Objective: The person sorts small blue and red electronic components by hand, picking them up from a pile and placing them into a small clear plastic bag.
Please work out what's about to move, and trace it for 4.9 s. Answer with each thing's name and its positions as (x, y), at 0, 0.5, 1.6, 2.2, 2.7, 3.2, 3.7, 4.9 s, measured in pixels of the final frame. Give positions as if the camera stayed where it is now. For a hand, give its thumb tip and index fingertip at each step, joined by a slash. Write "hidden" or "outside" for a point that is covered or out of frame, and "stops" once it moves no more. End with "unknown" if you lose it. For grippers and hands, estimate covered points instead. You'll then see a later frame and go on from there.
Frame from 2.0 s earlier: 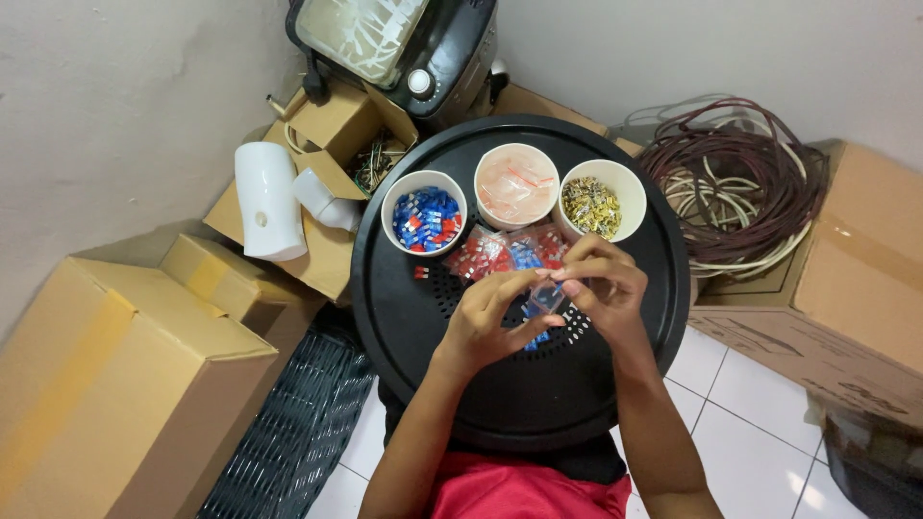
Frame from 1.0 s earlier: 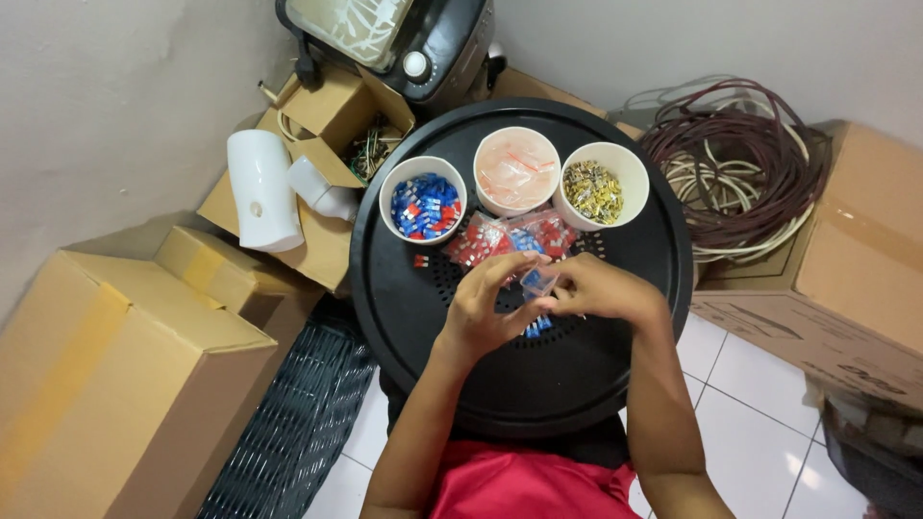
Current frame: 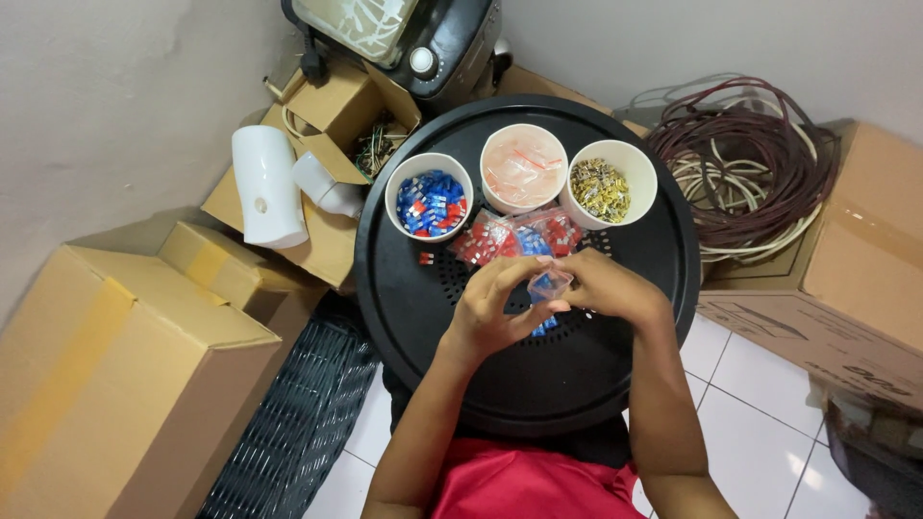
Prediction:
right hand: (544, 302)/(560, 292) (552, 248)/(540, 240) (566, 278)/(555, 268) (550, 286)/(546, 274) (543, 294)/(553, 289) (542, 271)/(539, 255) (567, 280)/(575, 262) (525, 321)/(544, 320)

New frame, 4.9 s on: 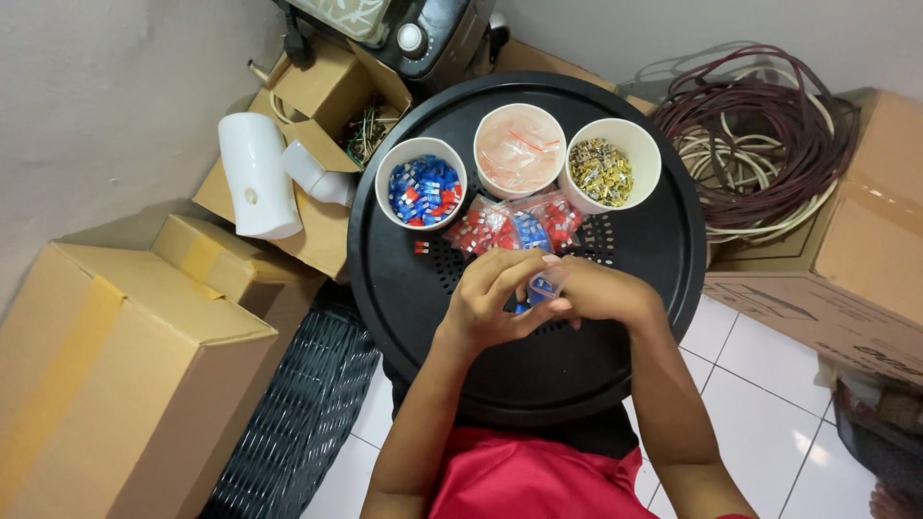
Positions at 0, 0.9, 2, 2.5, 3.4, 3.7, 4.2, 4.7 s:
left hand: (566, 298)/(554, 255) (563, 300)/(556, 261) (566, 300)/(558, 260) (564, 295)/(547, 251) (559, 301)/(554, 271) (560, 301)/(557, 274) (564, 303)/(558, 267) (568, 296)/(562, 259)
right hand: (523, 306)/(543, 305) (544, 314)/(524, 293) (568, 248)/(572, 234) (561, 264)/(562, 250) (530, 302)/(542, 297) (538, 306)/(546, 299) (535, 277)/(525, 269) (587, 237)/(580, 231)

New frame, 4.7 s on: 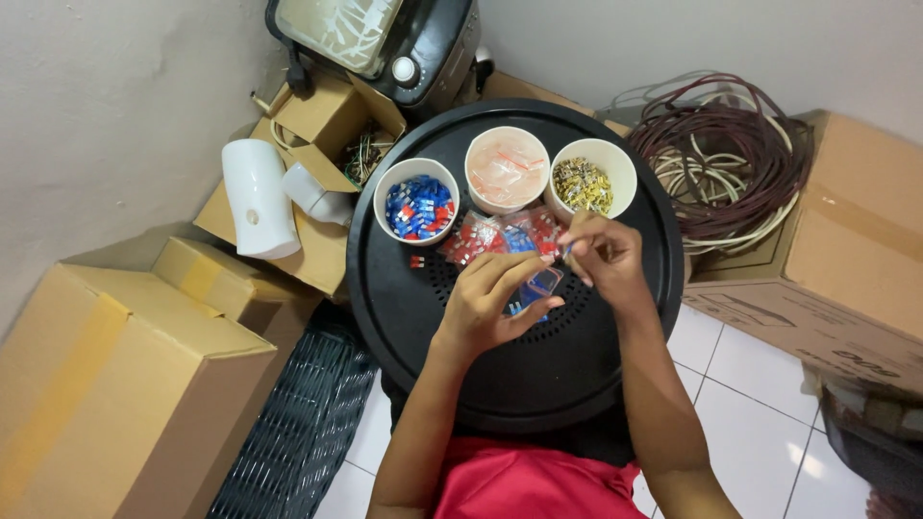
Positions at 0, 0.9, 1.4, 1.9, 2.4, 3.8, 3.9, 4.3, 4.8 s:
right hand: (572, 241)/(565, 237) (556, 266)/(539, 250) (514, 309)/(512, 280) (510, 313)/(512, 289) (535, 253)/(537, 238) (532, 321)/(551, 317) (541, 321)/(546, 313) (541, 323)/(545, 313) (541, 289)/(540, 282)

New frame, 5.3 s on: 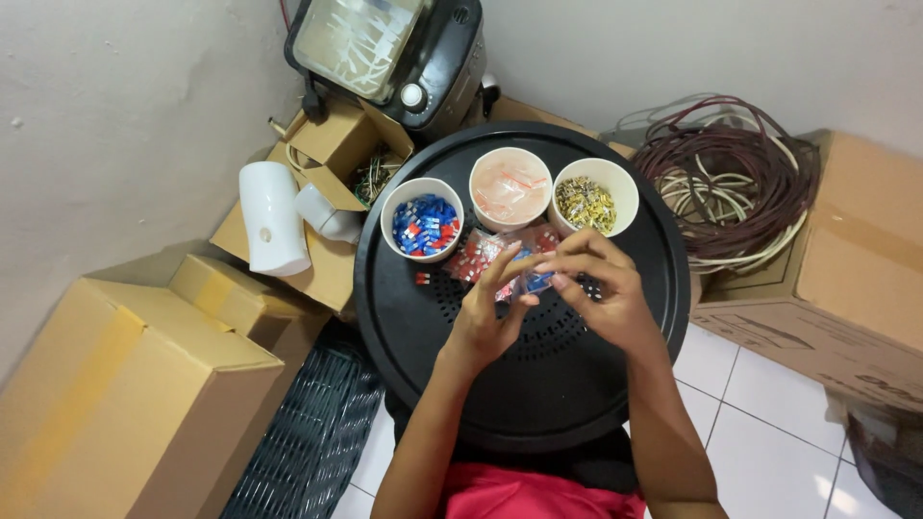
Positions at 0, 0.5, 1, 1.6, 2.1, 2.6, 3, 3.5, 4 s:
small clear zip bag of blue fuses: (534, 278) (517, 262) (534, 238) (535, 237) (537, 263) (535, 285) (533, 300) (531, 316) (528, 324)
left hand: (538, 295)/(519, 242) (513, 271)/(511, 221) (525, 247)/(527, 247) (526, 253)/(526, 250) (530, 270)/(529, 267) (521, 282)/(523, 282) (526, 297)/(523, 297) (515, 305)/(512, 308) (530, 335)/(523, 327)
right hand: (549, 276)/(539, 267) (535, 268)/(537, 251) (548, 250)/(552, 239) (537, 262)/(546, 245) (539, 273)/(550, 256) (539, 290)/(557, 260) (542, 299)/(549, 294) (534, 338)/(532, 302) (541, 322)/(543, 289)

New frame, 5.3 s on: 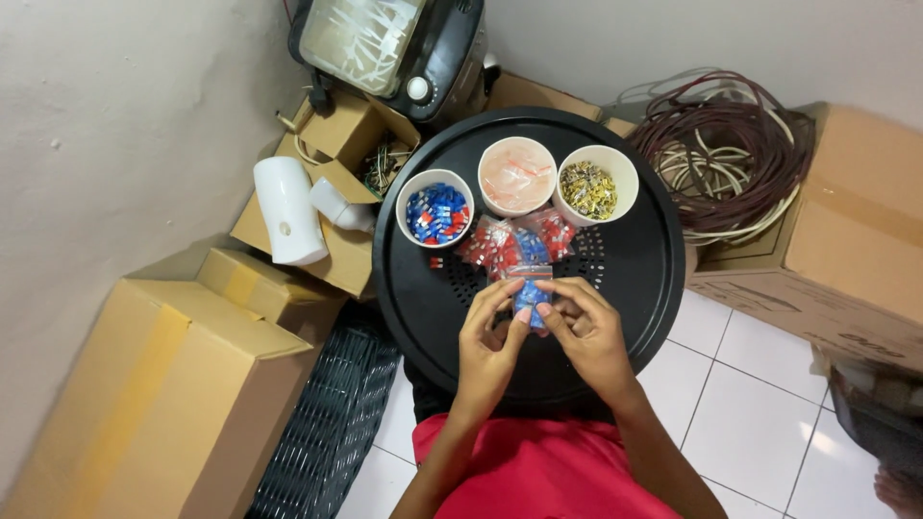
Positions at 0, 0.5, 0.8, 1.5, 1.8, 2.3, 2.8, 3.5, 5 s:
small clear zip bag of blue fuses: (532, 298) (546, 258) (547, 246) (534, 258) stops
white paper cup of blue and red fuses: (434, 209) (434, 209) (434, 209) (434, 209) (434, 209) (444, 239) (443, 239) (458, 246) (430, 254)
left hand: (527, 312)/(520, 279) (539, 287)/(532, 255) (538, 278)/(538, 245) (536, 294)/(537, 276) (465, 293)/(458, 281) (470, 284)/(467, 274) (460, 283)/(466, 278) (465, 307)/(465, 282) (387, 312)/(399, 266)
right hand: (539, 305)/(536, 283) (556, 275)/(558, 257) (561, 259)/(559, 244) (553, 269)/(549, 260) (509, 262)/(503, 254) (476, 273)/(470, 269) (484, 264)/(491, 212) (502, 277)/(511, 216) (473, 284)/(460, 238)

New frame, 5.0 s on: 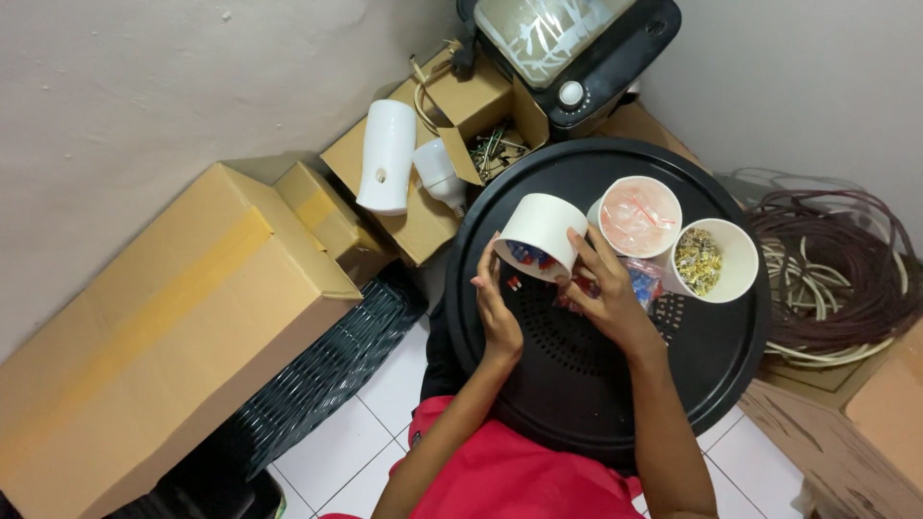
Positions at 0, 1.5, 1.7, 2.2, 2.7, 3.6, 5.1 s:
white paper cup of blue and red fuses: (541, 239) (541, 246) (545, 252) (549, 270) (570, 227) (583, 200) (583, 200)
left hand: (471, 277)/(493, 237) (475, 284)/(492, 246) (493, 285)/(499, 251) (509, 308)/(501, 258) (519, 254)/(512, 222) (532, 270)/(517, 231) (538, 277)/(541, 267)
right hand: (559, 284)/(569, 235) (560, 289)/(571, 239) (574, 282)/(587, 230) (575, 290)/(565, 264) (586, 262)/(588, 225) (565, 300)/(616, 239) (551, 283)/(542, 267)

